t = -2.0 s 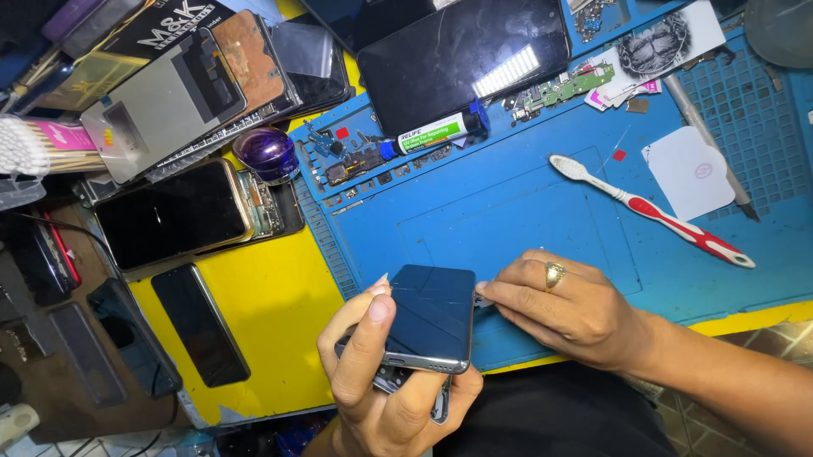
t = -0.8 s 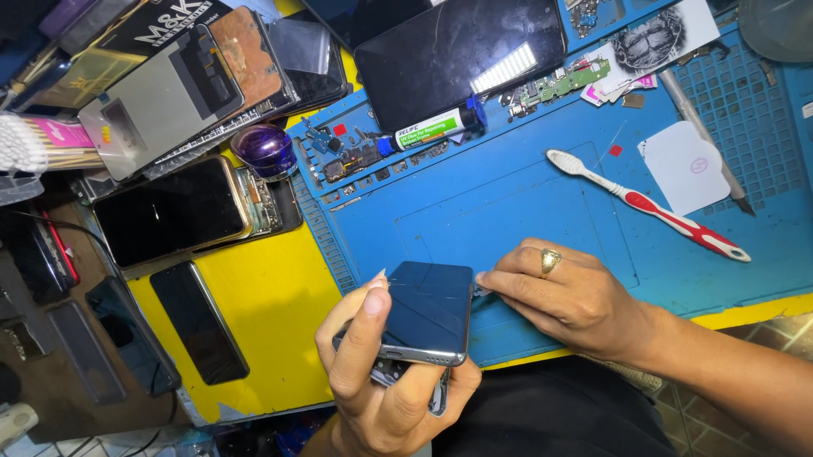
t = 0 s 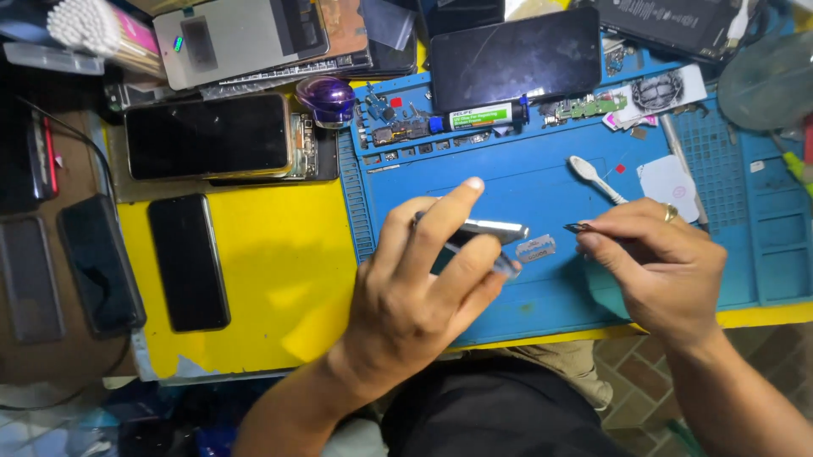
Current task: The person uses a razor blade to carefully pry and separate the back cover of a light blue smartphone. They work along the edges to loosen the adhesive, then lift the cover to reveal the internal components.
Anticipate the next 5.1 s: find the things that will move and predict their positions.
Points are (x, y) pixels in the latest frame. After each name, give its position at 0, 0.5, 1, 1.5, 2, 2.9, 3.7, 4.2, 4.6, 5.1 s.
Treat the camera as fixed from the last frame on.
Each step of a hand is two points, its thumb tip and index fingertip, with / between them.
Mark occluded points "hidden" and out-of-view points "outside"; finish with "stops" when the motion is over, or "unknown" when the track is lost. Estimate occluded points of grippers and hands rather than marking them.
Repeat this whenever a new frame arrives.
light blue smartphone: (473, 237) (477, 295) (494, 332) (491, 360) (487, 406) (534, 263) (569, 241) (566, 246) stops
double-edge razor blade: (577, 228) (522, 255) (495, 246) (536, 258) (546, 287) (572, 318) (601, 305) (597, 310) (591, 309) (585, 312)
left hand: (503, 253)/(487, 249) (489, 332)/(477, 290) (536, 381)/(494, 348) (533, 390)/(499, 376) (534, 445)/(490, 415) (591, 348)/(540, 312) (609, 303)/(579, 296) (608, 314)/(575, 304) stops
right hand: (582, 232)/(590, 226) (531, 261)/(530, 254) (501, 250)/(502, 244) (539, 257)/(543, 252) (541, 281)/(550, 277) (576, 329)/(576, 308) (605, 330)/(594, 301) (595, 334)/(590, 304) (590, 335)/(586, 301) (585, 337)/(578, 303)

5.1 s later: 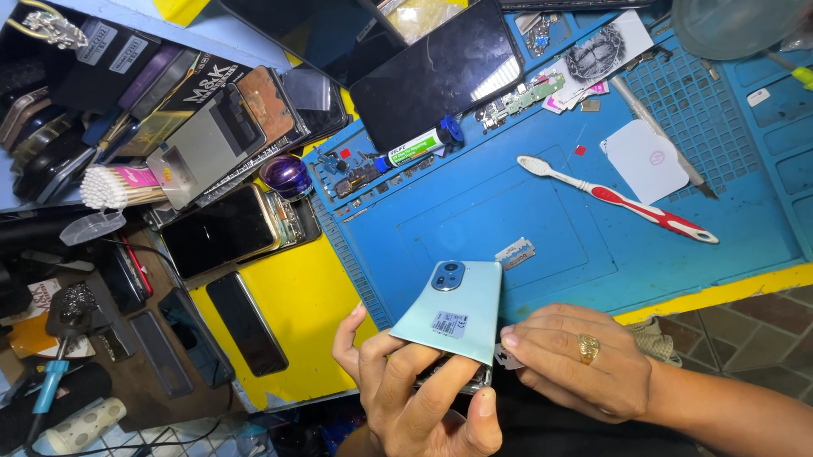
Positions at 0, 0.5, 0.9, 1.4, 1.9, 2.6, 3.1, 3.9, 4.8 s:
light blue smartphone: (453, 312) (453, 313) (454, 312) (457, 313) (455, 312) (451, 339) (440, 325) (446, 314) (447, 310)
double-edge razor blade: (506, 357) (506, 358) (506, 357) (506, 358) (506, 361) (562, 239) (569, 209) stops
double-edge razor blade: (514, 253) (514, 253) (514, 253) (514, 253) (514, 253) (514, 253) (508, 259) (514, 348) (500, 350)
left hand: (481, 388)/(477, 364) (482, 389)/(481, 358) (485, 390)/(483, 361) (485, 392)/(483, 361) (487, 390)/(483, 360) (432, 431)/(463, 417) (481, 395)/(469, 400) (489, 374)/(471, 382) (486, 369)/(474, 374)
right hand: (523, 372)/(509, 341) (524, 373)/(509, 342) (522, 373)/(510, 342) (522, 375)/(510, 344) (523, 375)/(509, 346) (575, 243)/(567, 227) (526, 268)/(507, 248) (536, 359)/(522, 337) (514, 363)/(506, 339)

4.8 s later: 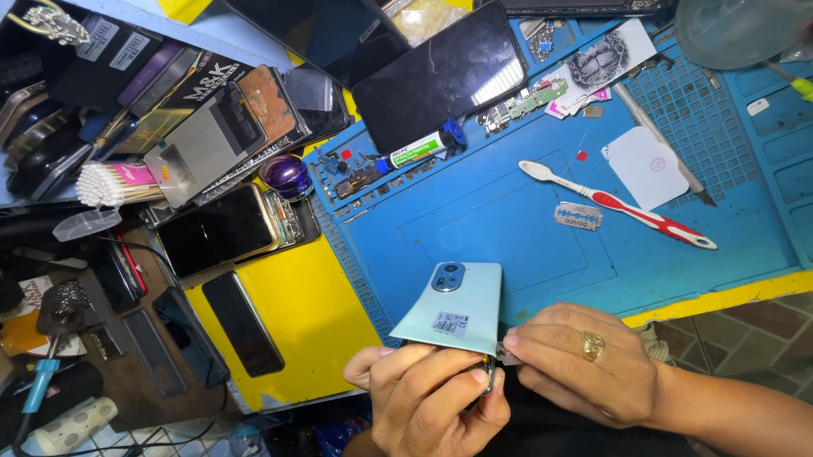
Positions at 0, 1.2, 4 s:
light blue smartphone: (455, 312) (436, 370) (450, 262)
double-edge razor blade: (508, 353) (535, 249) (535, 249)
left hand: (494, 371)/(481, 377) (433, 408)/(420, 431) unknown

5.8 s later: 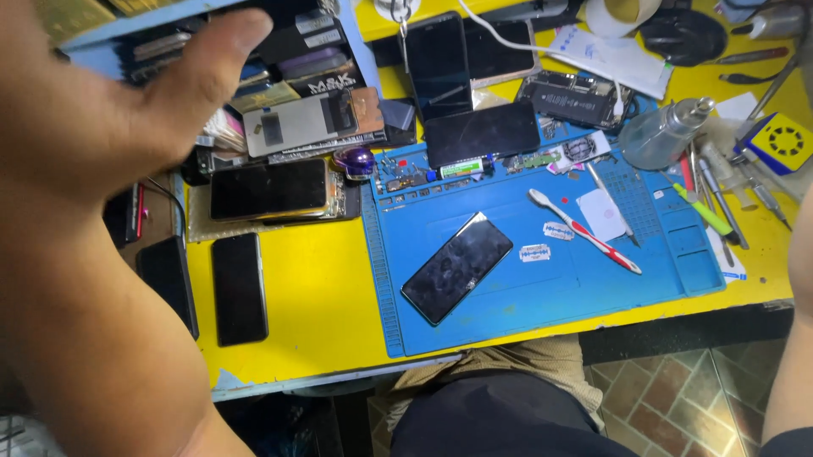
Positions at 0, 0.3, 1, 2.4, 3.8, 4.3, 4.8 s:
light blue smartphone: (457, 268) (457, 268) (454, 257) (452, 277) (453, 290) stops
double-edge razor blade: (535, 253) (535, 253) (527, 260) hidden (516, 288) (504, 299) (491, 310)

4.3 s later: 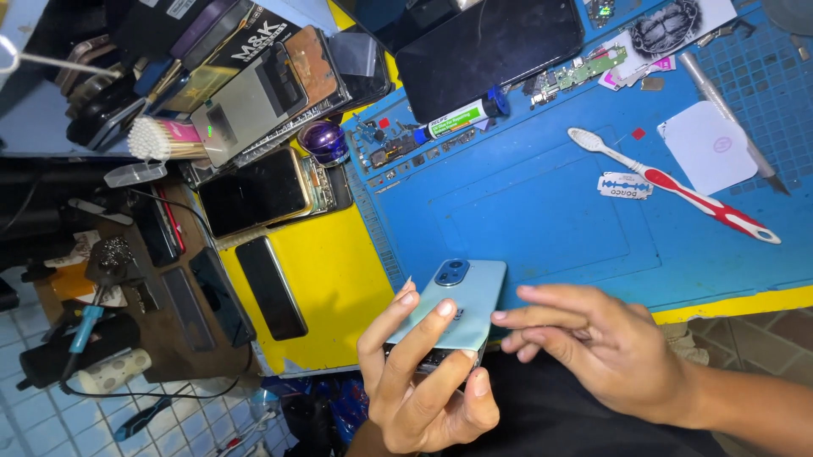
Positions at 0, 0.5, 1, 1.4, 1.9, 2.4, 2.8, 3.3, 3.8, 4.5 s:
double-edge razor blade: (525, 323) (507, 342) (504, 346) (503, 349) (503, 352) (506, 341) stops
left hand: (476, 371)/(471, 354) (485, 366)/(484, 343) (484, 369)/(486, 346) (484, 371)/(485, 345) (483, 369)/(486, 341) (483, 370)/(487, 339) stops
right hand: (535, 344)/(525, 294) (521, 355)/(516, 332) (517, 355)/(511, 334) (517, 357)/(507, 334) (520, 359)/(511, 336) (520, 353)/(512, 332) stops

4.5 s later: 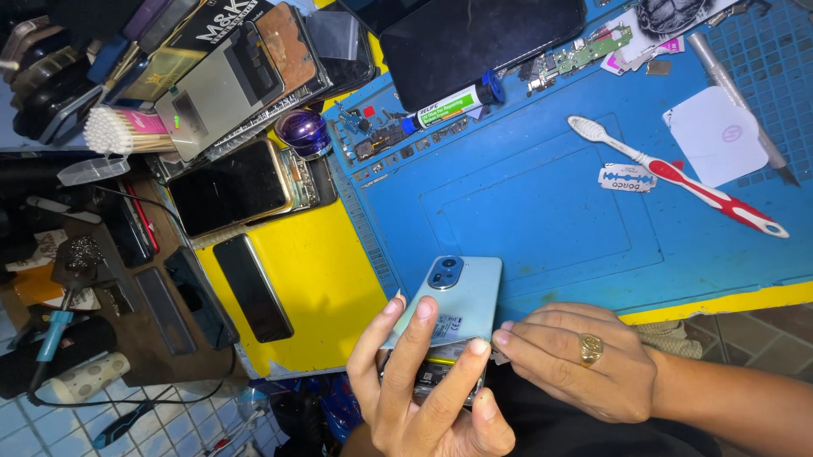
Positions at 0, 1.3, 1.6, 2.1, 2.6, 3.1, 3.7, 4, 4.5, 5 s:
double-edge razor blade: (499, 352) (500, 345) (501, 344) (500, 344) (500, 346) (499, 345) (501, 340) stops
left hand: (481, 394)/(483, 345) (476, 396)/(482, 344) (477, 397)/(483, 341) (476, 396)/(483, 339) (476, 393)/(481, 335) (477, 391)/(481, 331) (480, 394)/(482, 330) (479, 391)/(483, 326) stops
right hand: (517, 363)/(502, 339) (515, 357)/(506, 337) (515, 355)/(506, 333) (514, 355)/(505, 334) (512, 354)/(505, 335) (512, 355)/(503, 333) (516, 351)/(505, 329) stops

